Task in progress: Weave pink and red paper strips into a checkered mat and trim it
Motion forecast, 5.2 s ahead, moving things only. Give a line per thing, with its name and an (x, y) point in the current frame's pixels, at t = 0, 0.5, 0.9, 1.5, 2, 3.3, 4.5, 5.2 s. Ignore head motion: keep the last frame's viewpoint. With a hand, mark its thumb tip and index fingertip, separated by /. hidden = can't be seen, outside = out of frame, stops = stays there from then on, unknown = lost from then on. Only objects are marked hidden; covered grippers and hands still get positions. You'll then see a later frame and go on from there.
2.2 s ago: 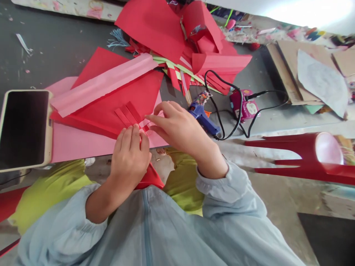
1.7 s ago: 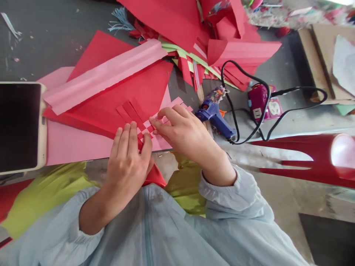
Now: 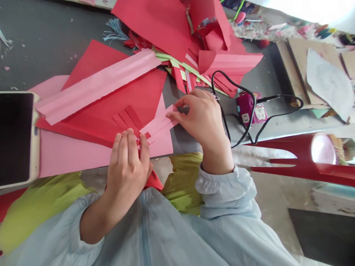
right hand: (171, 111)/(175, 111) (173, 109)/(173, 112) (173, 108)/(173, 112) (172, 110)/(173, 112) (173, 109)/(173, 110) (166, 112)/(159, 116) (166, 111)/(164, 103) (161, 115)/(161, 119)

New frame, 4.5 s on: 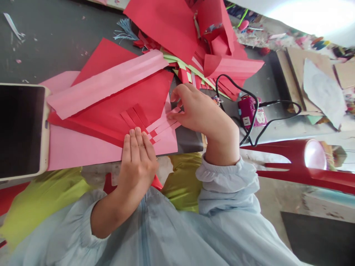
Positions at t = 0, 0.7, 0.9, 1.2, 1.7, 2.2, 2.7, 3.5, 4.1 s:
left hand: (147, 153)/(147, 132) (145, 153)/(147, 131) (146, 153)/(147, 132) (147, 154)/(150, 133) (149, 154)/(151, 135) (148, 154)/(155, 135) (148, 156)/(154, 134) (146, 154)/(152, 132) (148, 152)/(153, 129)
right hand: (171, 110)/(170, 102) (166, 114)/(166, 118) (167, 112)/(165, 117) (171, 112)/(163, 117) (171, 113)/(161, 116) (167, 112)/(161, 116) (171, 113)/(163, 120) (173, 113)/(165, 122) (160, 118)/(160, 116)

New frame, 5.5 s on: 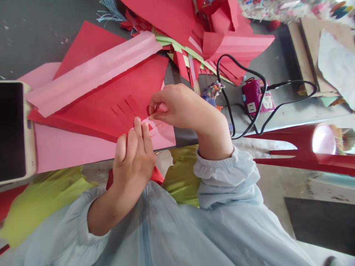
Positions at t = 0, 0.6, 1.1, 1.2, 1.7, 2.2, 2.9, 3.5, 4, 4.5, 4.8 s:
left hand: (145, 149)/(148, 122) (145, 149)/(148, 122) (138, 151)/(146, 120) (129, 151)/(140, 118) (125, 148)/(141, 120) (151, 147)/(153, 127) (148, 147)/(153, 126) (149, 146)/(152, 127) (148, 146)/(150, 128) (150, 144)/(144, 124) (147, 144)/(145, 123)
right hand: (155, 112)/(153, 115) (154, 114)/(152, 115) (153, 114)/(152, 114) (153, 113)/(152, 114) (153, 113)/(151, 114) (162, 108)/(160, 109) (174, 98)/(172, 99) (169, 101)/(176, 108) (155, 100)/(161, 111) (146, 104)/(150, 115) (198, 81)/(186, 91)

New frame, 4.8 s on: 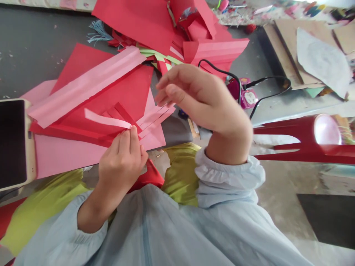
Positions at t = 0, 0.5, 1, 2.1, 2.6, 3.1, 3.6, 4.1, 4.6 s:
blue hot glue gun: (184, 113) (184, 113) (195, 108) (199, 111) (222, 97) (253, 87) (182, 122) (176, 124) (176, 122)
left hand: (138, 147)/(135, 127) (129, 144)/(131, 125) (126, 145)/(131, 125) stops
right hand: (168, 88)/(163, 97) (198, 116)/(203, 107) (192, 117)/(198, 109) (199, 123)/(200, 125) (218, 108)/(211, 116) (246, 99)/(226, 108) (188, 131)/(181, 130) (181, 130)/(173, 134) (181, 126)/(177, 134)

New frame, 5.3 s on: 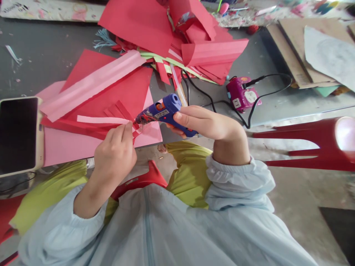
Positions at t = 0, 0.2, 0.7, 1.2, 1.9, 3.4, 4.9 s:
blue hot glue gun: (164, 112) (164, 111) (165, 112) (162, 112) (171, 108) (221, 68) (217, 76)
left hand: (125, 141)/(131, 123) (125, 141)/(131, 123) (125, 141)/(130, 123) (125, 142)/(131, 123) (125, 142)/(130, 123) (126, 138)/(133, 124) (127, 134)/(130, 124)
right hand: (170, 116)/(175, 131) (170, 115)/(176, 131) (171, 116)/(174, 130) (168, 116)/(175, 130) (178, 112)/(179, 128) (234, 77)/(201, 94) (229, 82)/(201, 101)

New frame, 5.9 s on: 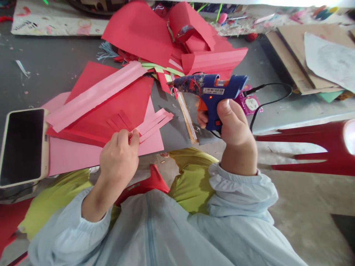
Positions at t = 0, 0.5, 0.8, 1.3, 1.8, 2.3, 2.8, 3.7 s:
woven pink and red paper strip mat: (137, 131) (137, 130) (137, 130) (136, 130) (137, 131) (137, 129) (134, 133) (134, 139)
blue hot glue gun: (212, 90) (210, 92) (210, 92) (208, 92) (205, 93) (203, 92) (209, 85) (244, 80)
left hand: (128, 143)/(135, 133) (129, 143)/(134, 136) (130, 143)/(136, 134) (129, 142)/(132, 132) (133, 141)/(134, 135) (131, 141)/(134, 131) (138, 143)/(131, 136) (132, 138)/(129, 142)
right hand: (224, 100)/(202, 117) (221, 101)/(206, 120) (222, 101)/(206, 120) (222, 102)/(205, 120) (225, 102)/(203, 118) (223, 101)/(195, 113) (242, 90)/(193, 107) (269, 88)/(216, 101)

